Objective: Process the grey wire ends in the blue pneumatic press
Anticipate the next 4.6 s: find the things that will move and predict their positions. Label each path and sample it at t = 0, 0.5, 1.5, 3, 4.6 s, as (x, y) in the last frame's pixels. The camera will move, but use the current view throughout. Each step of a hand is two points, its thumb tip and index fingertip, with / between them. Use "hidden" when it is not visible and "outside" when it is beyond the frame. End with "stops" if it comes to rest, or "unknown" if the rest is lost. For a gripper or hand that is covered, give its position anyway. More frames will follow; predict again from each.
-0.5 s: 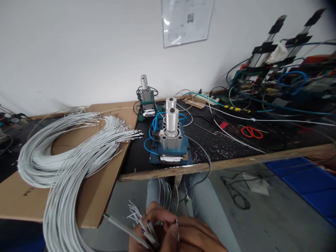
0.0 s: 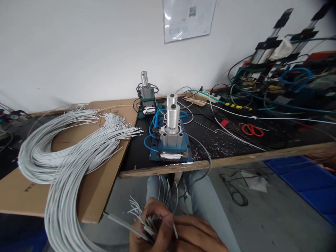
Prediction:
small bunch of grey wires: hidden (149, 221) (165, 239) (156, 232) (157, 233)

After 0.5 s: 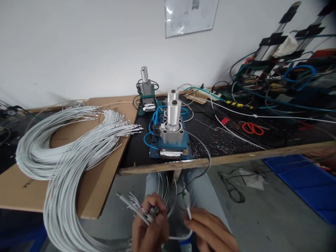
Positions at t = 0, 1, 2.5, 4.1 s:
small bunch of grey wires: (149, 217) (164, 235) (155, 228) (156, 228)
left hand: (163, 209)/(164, 214) (172, 228)/(180, 227) (168, 216)/(167, 233) (175, 218)/(171, 227)
right hand: (204, 226)/(188, 217) (203, 229)/(193, 238) (172, 225)/(166, 244) (172, 229)/(161, 235)

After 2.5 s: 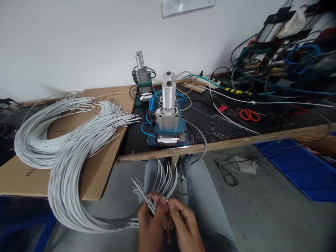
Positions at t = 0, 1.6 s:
left hand: (165, 194)/(165, 209) (171, 196)/(168, 204)
right hand: (168, 202)/(163, 218) (168, 205)/(159, 212)

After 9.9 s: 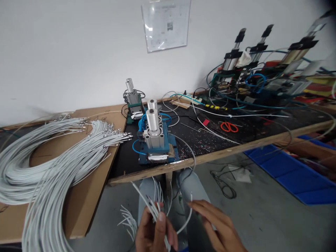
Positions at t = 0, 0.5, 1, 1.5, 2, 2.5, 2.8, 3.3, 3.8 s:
small bunch of grey wires: (156, 213) (171, 219) (152, 226) (153, 231) (146, 234) (148, 233) (148, 235) (148, 230) (148, 227)
left hand: (166, 211)/(166, 207) (176, 219)/(179, 223) (161, 224)/(165, 225) (167, 237)/(168, 246) (165, 226)/(161, 237) (161, 216)/(164, 230) (161, 216)/(164, 232) (161, 213)/(165, 223) (162, 210)/(164, 222)
right hand: (205, 215)/(189, 204) (184, 217)/(180, 227) (174, 219)/(173, 241) (166, 234)/outside (162, 228)/(167, 251) (163, 222)/(160, 244) (165, 224)/(159, 239) (165, 221)/(160, 241) (164, 219)/(157, 233)

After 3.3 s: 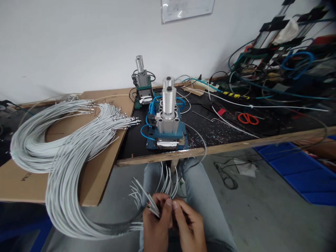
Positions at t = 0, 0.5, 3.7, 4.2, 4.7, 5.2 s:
small bunch of grey wires: (155, 209) (155, 206) (127, 203) (165, 197) (173, 199) (159, 207)
right hand: (172, 203)/(166, 218) (172, 201)/(163, 212) (173, 164)/(165, 160) (206, 193)/(190, 182) (194, 195)/(190, 206) (179, 206)/(176, 218)

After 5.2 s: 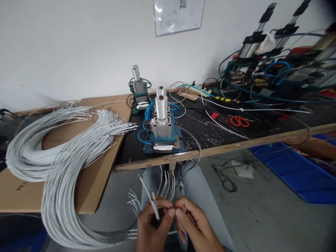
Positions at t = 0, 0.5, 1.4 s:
left hand: (174, 206)/(173, 209) (168, 203)/(167, 208) (162, 200)/(165, 204)
right hand: (175, 208)/(172, 220) (170, 205)/(169, 220) (168, 204)/(162, 215)

